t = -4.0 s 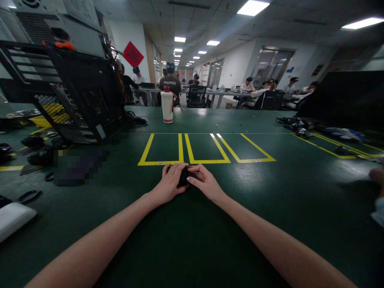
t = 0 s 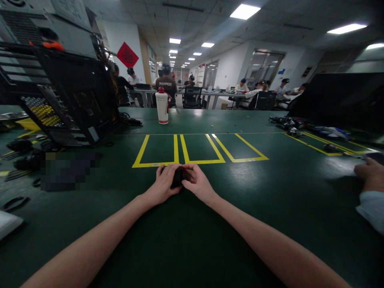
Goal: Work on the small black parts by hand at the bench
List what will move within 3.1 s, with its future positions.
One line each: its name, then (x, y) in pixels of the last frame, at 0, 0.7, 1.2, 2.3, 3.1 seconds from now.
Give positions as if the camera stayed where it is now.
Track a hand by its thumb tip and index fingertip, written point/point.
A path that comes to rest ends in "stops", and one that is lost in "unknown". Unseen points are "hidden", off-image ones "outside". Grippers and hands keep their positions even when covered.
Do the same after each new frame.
black computer mouse: (177, 178) (177, 177) (178, 177) (177, 177) (170, 174)
left hand: (179, 186)/(183, 167) (179, 186)/(184, 168) (181, 186)/(184, 168) (181, 186)/(184, 168) (176, 181)/(174, 165)
right hand: (183, 182)/(183, 168) (183, 180)/(184, 168) (184, 179)/(183, 169) (183, 181)/(184, 169) (190, 185)/(193, 171)

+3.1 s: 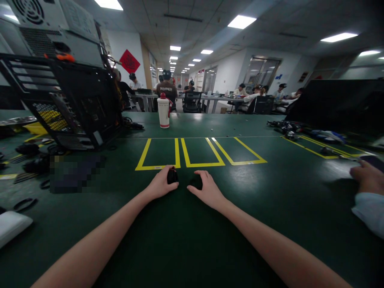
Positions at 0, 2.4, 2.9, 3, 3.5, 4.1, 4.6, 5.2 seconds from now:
black computer mouse: (172, 176) hidden (108, 233) (139, 207) (182, 172) stops
right hand: (191, 187)/(194, 173) (253, 232)/(248, 220) (225, 235)/(216, 225) (211, 219)/(204, 211) (187, 169)/(187, 165) (189, 176)/(188, 165) (189, 173)/(188, 169) (188, 178)/(187, 169)

